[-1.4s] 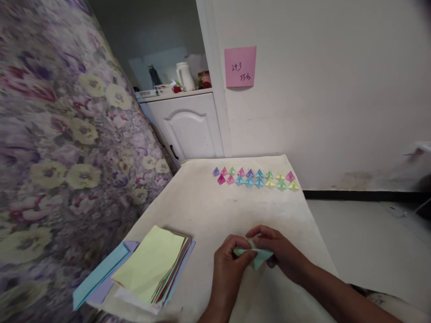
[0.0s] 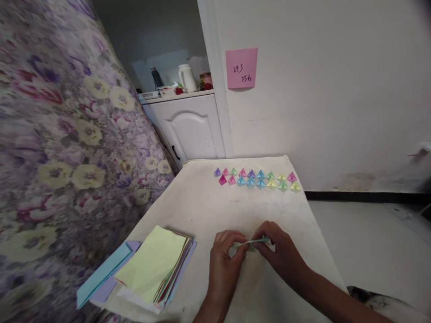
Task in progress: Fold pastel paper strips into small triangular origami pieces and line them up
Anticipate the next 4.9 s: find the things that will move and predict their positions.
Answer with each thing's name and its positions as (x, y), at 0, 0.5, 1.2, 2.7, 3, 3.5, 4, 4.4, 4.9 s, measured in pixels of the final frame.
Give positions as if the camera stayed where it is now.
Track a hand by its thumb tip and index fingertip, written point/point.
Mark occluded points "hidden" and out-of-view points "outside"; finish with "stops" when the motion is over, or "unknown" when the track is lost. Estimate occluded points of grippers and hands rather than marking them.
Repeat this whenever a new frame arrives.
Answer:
left hand: (247, 244)/(249, 245) (248, 242)/(252, 242) (249, 244)/(250, 241) (253, 246)/(255, 248) (254, 247)/(255, 249) (251, 249)/(256, 242) (254, 251)/(260, 238) (250, 246)/(257, 235) (250, 243)/(252, 242)
right hand: (258, 242)/(258, 244) (255, 243)/(257, 244) (255, 237)/(257, 244) (261, 243)/(259, 243) (261, 245)/(258, 246) (260, 249)/(249, 247) (256, 250)/(250, 253) (257, 249)/(257, 253) (259, 249)/(263, 256)

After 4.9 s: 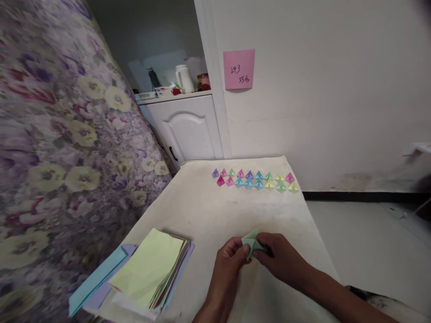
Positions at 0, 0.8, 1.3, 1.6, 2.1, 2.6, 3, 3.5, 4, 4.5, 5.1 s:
left hand: (248, 245)/(250, 245) (253, 248)/(254, 253) (257, 253)/(259, 257) (255, 252)/(256, 257) (253, 249)/(254, 254) (254, 251)/(255, 257) (255, 250)/(256, 256) (249, 247)/(256, 255) (245, 247)/(258, 252) (249, 245)/(258, 252) (248, 245)/(251, 252)
right hand: (257, 252)/(262, 258) (255, 243)/(260, 248) (256, 245)/(261, 249) (259, 245)/(258, 233) (260, 246)/(261, 242) (260, 246)/(258, 238) (256, 248)/(259, 246) (254, 248)/(256, 245) (258, 249)/(257, 247) (261, 248)/(255, 242) (255, 246)/(258, 248)

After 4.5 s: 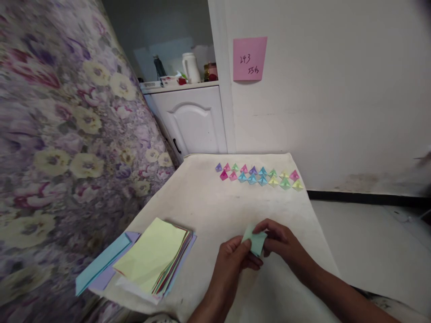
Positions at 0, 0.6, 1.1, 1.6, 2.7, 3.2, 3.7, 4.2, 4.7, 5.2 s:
left hand: (252, 238)/(260, 246) (251, 239)/(253, 246) (251, 240)/(252, 246) (251, 241)/(252, 245) (251, 241)/(253, 244) (253, 242)/(254, 247) (260, 248)/(257, 254) (259, 247)/(252, 247) (256, 246)/(253, 245) (252, 240)/(249, 240)
right hand: (264, 243)/(258, 236) (257, 240)/(260, 242) (254, 245)/(256, 242) (253, 248)/(256, 242) (253, 245)/(258, 241) (253, 251)/(255, 242) (259, 234)/(261, 239) (259, 240)/(257, 241) (256, 243)/(254, 242) (254, 242)/(253, 241)

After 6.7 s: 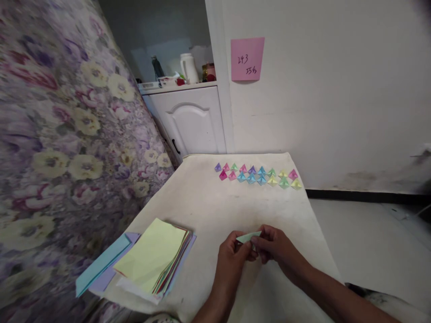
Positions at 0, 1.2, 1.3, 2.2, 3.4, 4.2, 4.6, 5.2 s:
right hand: (252, 238)/(259, 243) (253, 241)/(257, 241) (254, 239)/(257, 240) (257, 243)/(257, 245) (262, 241)/(259, 241) (255, 236)/(257, 243) (256, 242)/(260, 247) (256, 245)/(251, 234)

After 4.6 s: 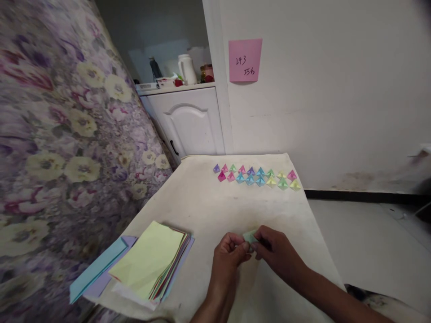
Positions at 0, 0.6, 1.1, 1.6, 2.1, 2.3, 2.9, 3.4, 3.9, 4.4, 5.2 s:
mint green folded origami paper: (250, 238) (250, 240) (252, 242) (254, 243) (252, 243) (251, 243) (250, 244) (248, 242) (246, 240) (248, 240) (253, 246)
left hand: (249, 242)/(244, 245) (252, 244)/(246, 248) (255, 246)/(250, 249) (248, 236)/(256, 248) (256, 247)/(256, 253) (256, 247)/(256, 253) (250, 242)/(257, 251) (247, 240)/(254, 247) (245, 239)/(251, 243) (249, 238)/(253, 243) (253, 243)/(253, 248)
right hand: (255, 244)/(259, 250) (255, 248)/(250, 236) (256, 241)/(254, 241) (256, 239)/(256, 240) (258, 240)/(255, 236) (257, 243)/(255, 240) (257, 244)/(257, 250) (257, 247)/(251, 252) (254, 252)/(245, 249) (257, 238)/(256, 239) (255, 236)/(257, 241)

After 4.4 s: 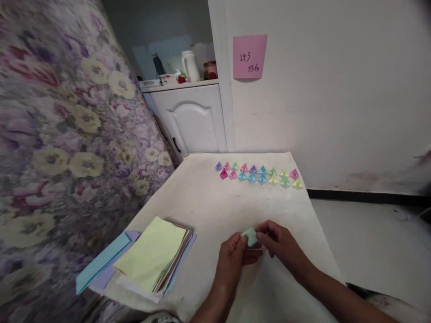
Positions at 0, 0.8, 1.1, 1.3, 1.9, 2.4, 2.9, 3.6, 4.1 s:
mint green folded origami paper: (250, 237) (255, 243) (256, 243) (255, 243) (256, 242) (256, 244) (255, 244) (255, 242) (252, 241)
left hand: (250, 235)/(255, 240) (255, 240)/(254, 245) (258, 245)/(256, 247) (256, 243)/(254, 246) (256, 243)/(252, 244) (255, 244)/(250, 245) (256, 244)/(256, 242) (255, 242)/(253, 243) (254, 246)/(251, 239)
right hand: (259, 235)/(258, 236) (257, 233)/(258, 238) (257, 234)/(259, 237) (256, 234)/(260, 238) (257, 234)/(257, 238) (256, 236)/(256, 239) (257, 237)/(256, 234) (255, 233)/(254, 233) (257, 246)/(252, 240)

